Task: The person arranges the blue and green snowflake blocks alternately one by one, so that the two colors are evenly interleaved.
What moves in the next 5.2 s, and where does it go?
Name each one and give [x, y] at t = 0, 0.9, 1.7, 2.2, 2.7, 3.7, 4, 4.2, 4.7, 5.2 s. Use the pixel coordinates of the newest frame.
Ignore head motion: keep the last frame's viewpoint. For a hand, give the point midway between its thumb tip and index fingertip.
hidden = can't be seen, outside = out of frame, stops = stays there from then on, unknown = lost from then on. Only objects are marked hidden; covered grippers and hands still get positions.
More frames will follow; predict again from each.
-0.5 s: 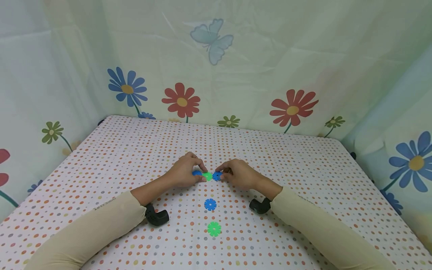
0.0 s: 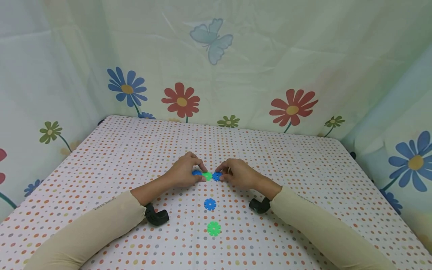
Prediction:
green snowflake block: [214, 229] [214, 229] [214, 229] [214, 229] [212, 228] [210, 226] [210, 225] [213, 226] [221, 227] [222, 227]
left hand: [216, 177] [216, 176] [221, 175] [226, 176] stops
right hand: [227, 174] [228, 176] [226, 191] [223, 232] [221, 235] [217, 230] [218, 230] [221, 229] [230, 231] [231, 232]

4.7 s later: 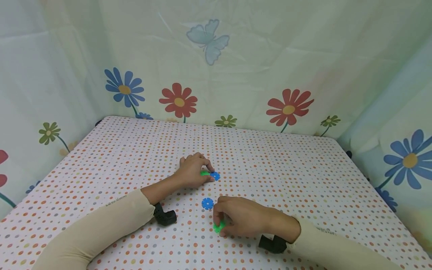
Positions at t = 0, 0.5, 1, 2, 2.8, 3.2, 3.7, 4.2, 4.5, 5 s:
green snowflake block: [219, 227] [220, 226] [220, 226] [221, 222] [227, 198] [228, 182] [225, 176] stops
right hand: [228, 230] [228, 231] [228, 228] [228, 225] [236, 199] [237, 183] [234, 176] stops

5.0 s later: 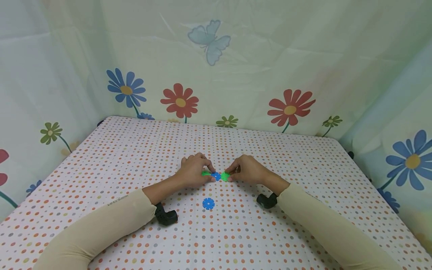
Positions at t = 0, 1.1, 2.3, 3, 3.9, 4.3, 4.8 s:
blue snowflake block: [209, 203] [209, 203] [209, 203] [209, 203] [209, 205] [220, 209] [239, 195]
right hand: [236, 177] [237, 177] [237, 177] [229, 185] [220, 206] [230, 209] [250, 195]

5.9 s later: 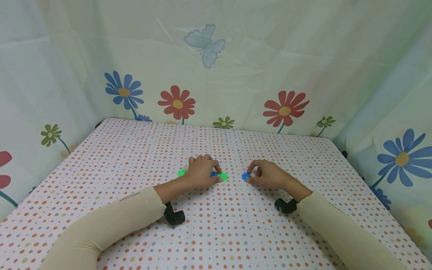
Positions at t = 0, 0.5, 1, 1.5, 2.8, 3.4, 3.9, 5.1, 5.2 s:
blue snowflake block: [246, 176] [246, 176] [247, 176] [247, 176] [239, 177] [233, 176] stops
right hand: [257, 177] [256, 176] [257, 177] [257, 176] [249, 175] [243, 175] stops

